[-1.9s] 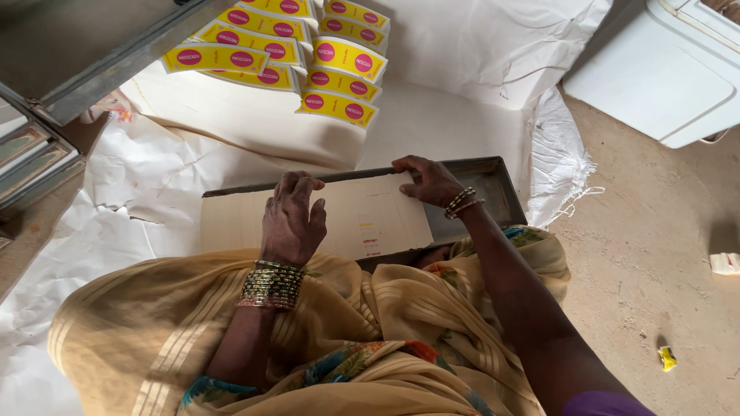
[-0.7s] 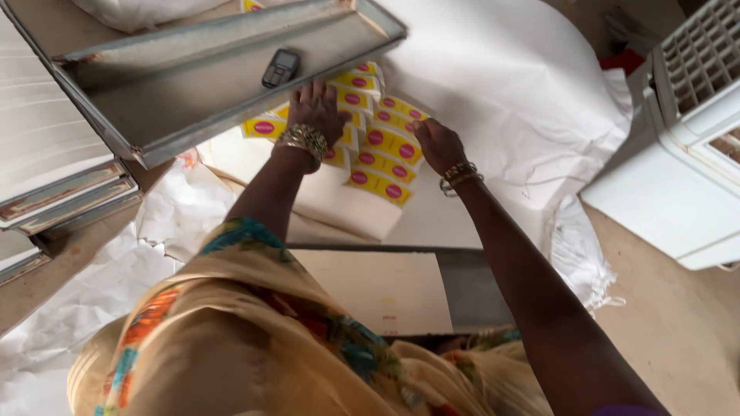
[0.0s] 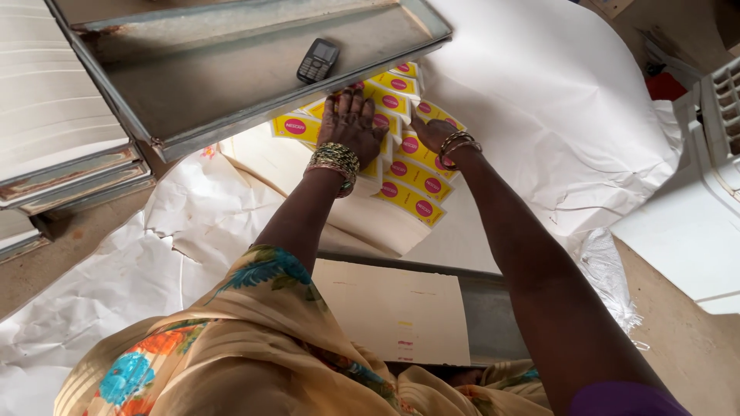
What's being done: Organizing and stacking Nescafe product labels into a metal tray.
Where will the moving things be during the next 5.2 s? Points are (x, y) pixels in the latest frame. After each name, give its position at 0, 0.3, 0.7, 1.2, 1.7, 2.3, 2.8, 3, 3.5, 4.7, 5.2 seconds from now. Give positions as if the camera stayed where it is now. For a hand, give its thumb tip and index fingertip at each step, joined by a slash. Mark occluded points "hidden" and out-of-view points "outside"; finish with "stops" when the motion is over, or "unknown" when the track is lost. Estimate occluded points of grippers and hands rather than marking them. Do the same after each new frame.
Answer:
bunch of yellow Nescafe labels: (419, 169) (419, 169) (415, 170) (415, 176) (422, 189) (429, 207) (430, 228) (408, 247) (494, 309) (432, 384) (444, 367)
left hand: (385, 126)/(367, 97) (392, 131)/(369, 96) (397, 143)/(366, 95) (397, 142)/(363, 96) (393, 141)/(361, 94) (378, 194)/(376, 174) (383, 148)/(389, 125) (380, 148)/(386, 123) (391, 164)/(385, 129) (382, 329)/(394, 324) (386, 324)/(387, 299)
right hand: (411, 117)/(420, 133) (406, 128)/(418, 137) (405, 128)/(419, 126) (442, 123)/(424, 136) (415, 172)/(411, 163) (423, 183)/(421, 178) (425, 204)/(423, 189) (402, 234)/(411, 216) (510, 299)/(506, 280) (462, 350)/(448, 336) (449, 326)/(438, 295)

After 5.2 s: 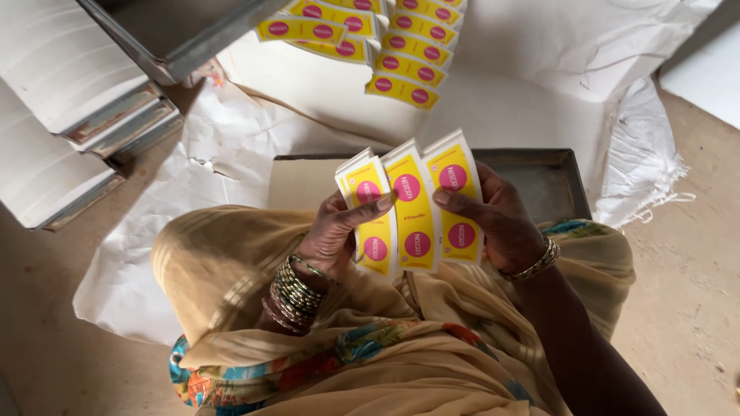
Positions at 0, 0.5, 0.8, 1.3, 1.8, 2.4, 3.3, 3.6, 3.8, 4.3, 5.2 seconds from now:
bunch of yellow Nescafe labels: (410, 206) (363, 188) (349, 192) (378, 193) (376, 193) (384, 200) (380, 205) (380, 221) (381, 229) (385, 227) (436, 237)
left hand: (383, 204)/(386, 187) (371, 186)/(355, 170) (371, 197)/(356, 184) (367, 205)/(360, 189) (364, 208)/(358, 192) (365, 216)/(359, 195) (364, 189)/(368, 181) (361, 197)/(366, 197) (372, 214)/(367, 205) (380, 225)/(363, 207) (415, 259)/(395, 205)
right hand: (443, 197)/(436, 176) (407, 183)/(422, 145) (387, 196)/(410, 152) (428, 177)/(423, 161) (431, 178)/(424, 162) (452, 189)/(449, 168) (410, 176)/(391, 181) (394, 206)/(385, 201) (382, 225)/(384, 205) (390, 233)/(387, 212) (477, 225)/(444, 204)

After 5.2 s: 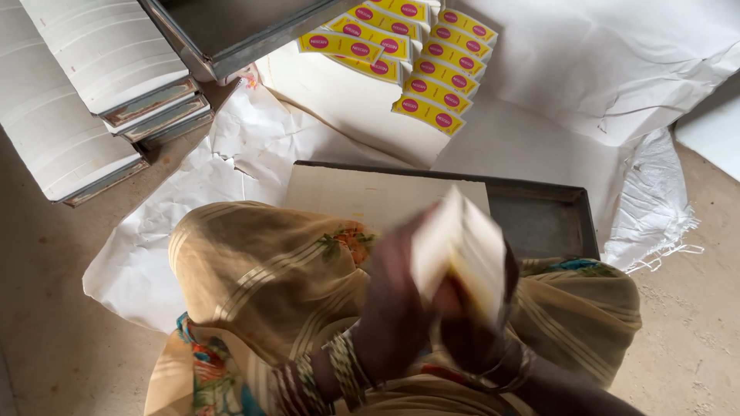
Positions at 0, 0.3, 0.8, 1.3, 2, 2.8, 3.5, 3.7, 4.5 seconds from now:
bunch of yellow Nescafe labels: (458, 254) (498, 215) (396, 206) (350, 213) (394, 224) (574, 273) (603, 304) (608, 308) (604, 301)
left hand: (440, 271)/(423, 220) (344, 189)/(364, 184) (353, 183)/(379, 173) (341, 181)/(343, 167) (369, 204)/(382, 186) (538, 280)/(547, 238) (583, 320)/(589, 252) (580, 314)/(589, 252) (571, 310)/(579, 252)
right hand: (497, 246)/(465, 224) (523, 187)/(501, 176) (395, 195)/(397, 172) (423, 231)/(416, 195) (412, 233)/(399, 207) (568, 311)/(588, 253) (596, 336)/(638, 276) (602, 335)/(667, 291) (623, 340)/(680, 310)

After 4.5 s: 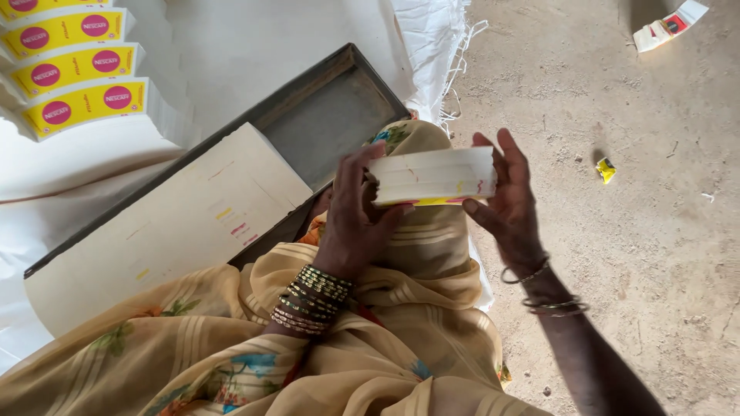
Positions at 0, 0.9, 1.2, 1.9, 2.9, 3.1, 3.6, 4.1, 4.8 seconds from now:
bunch of yellow Nescafe labels: (432, 177) (429, 179) (426, 175) (422, 176) (415, 186) (408, 184) (410, 185) (416, 188) (438, 188)
left hand: (409, 208)/(381, 144) (419, 224)/(361, 137) (417, 217)/(367, 139) (428, 221)/(342, 142) (374, 220)/(316, 132) (358, 234)/(352, 163) (385, 233)/(362, 154) (401, 227)/(364, 132) (411, 218)/(401, 157)
right hand: (465, 205)/(502, 132) (524, 178)/(484, 132) (527, 188)/(484, 132) (530, 180)/(484, 134) (434, 218)/(439, 131) (430, 211)/(440, 123) (425, 212)/(441, 126) (434, 217)/(444, 133) (585, 177)/(520, 142)

